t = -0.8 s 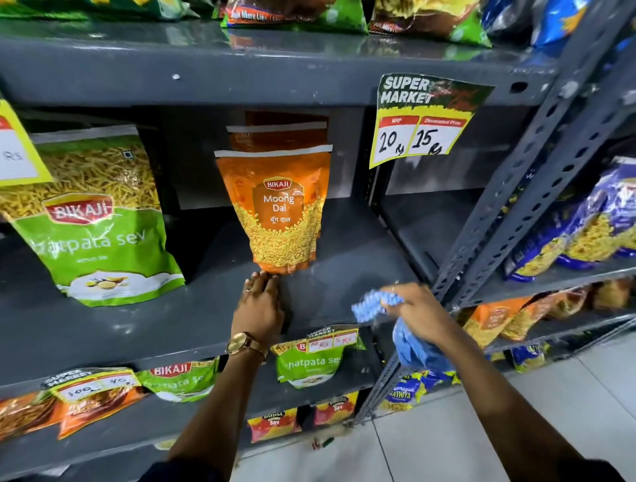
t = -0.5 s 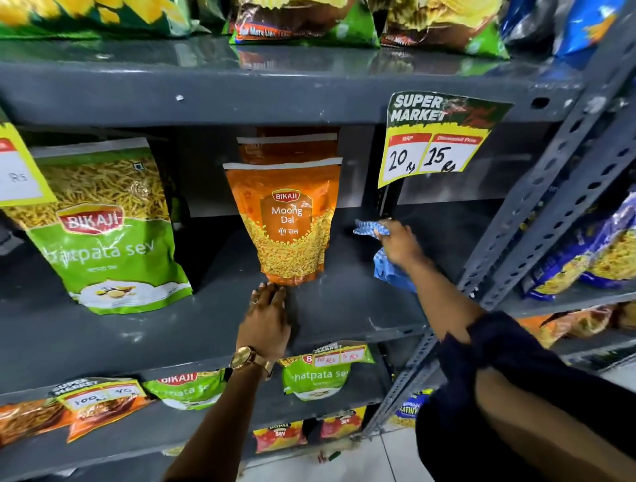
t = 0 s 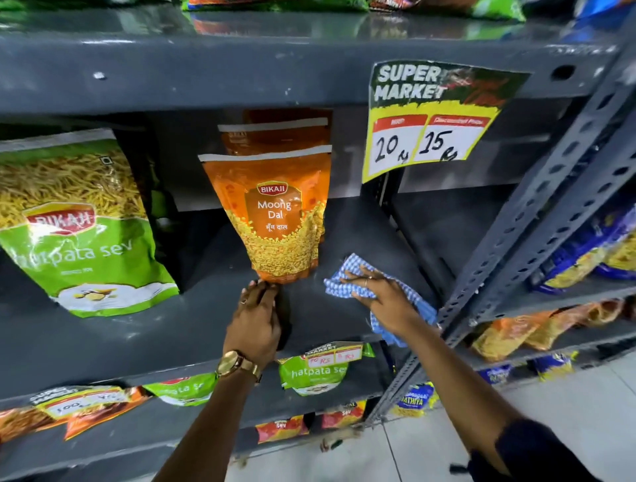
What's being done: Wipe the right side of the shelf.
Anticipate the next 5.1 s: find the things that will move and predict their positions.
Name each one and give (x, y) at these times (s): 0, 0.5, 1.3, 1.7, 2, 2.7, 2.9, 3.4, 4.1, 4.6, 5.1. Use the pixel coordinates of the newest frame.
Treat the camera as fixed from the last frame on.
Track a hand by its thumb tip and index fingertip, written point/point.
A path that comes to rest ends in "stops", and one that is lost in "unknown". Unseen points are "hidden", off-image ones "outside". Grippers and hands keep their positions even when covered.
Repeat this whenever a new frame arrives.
blue checkered cloth: (376, 293) (394, 355) (407, 314) (384, 350) (351, 309) (255, 372) (226, 348) (72, 373) outside outside outside
left hand: (270, 308)/(274, 285) (270, 308)/(273, 287) (269, 311)/(275, 288) (266, 333)/(273, 309) (161, 354)/(182, 338) (44, 383)/(81, 370) outside/(8, 361) outside outside outside outside
right hand: (355, 296)/(344, 278) (384, 356)/(363, 337) (387, 325)/(396, 302) (384, 322)/(377, 318) (341, 314)/(340, 294) (261, 354)/(256, 356) (218, 356)/(222, 326) (44, 374)/(51, 356) outside outside outside

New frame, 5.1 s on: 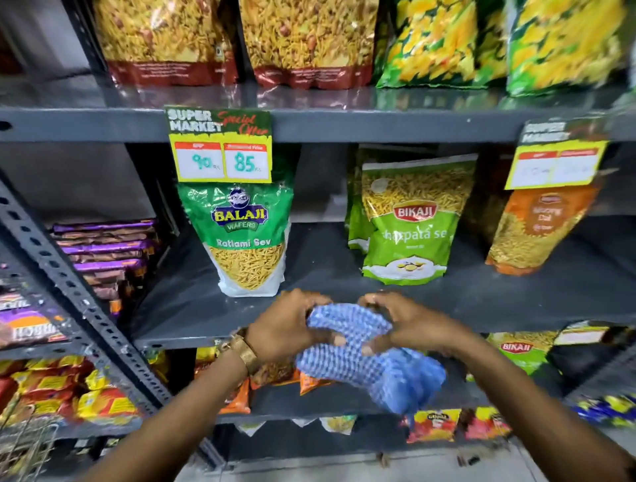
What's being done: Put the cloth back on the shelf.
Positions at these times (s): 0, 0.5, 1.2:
blue checkered cloth: (368, 356) (591, 96) (485, 89)
left hand: (347, 341)/(336, 323) (473, 77)/(479, 66) (480, 83)/(433, 102)
right hand: (363, 350)/(352, 321) outside (526, 93)/(485, 81)

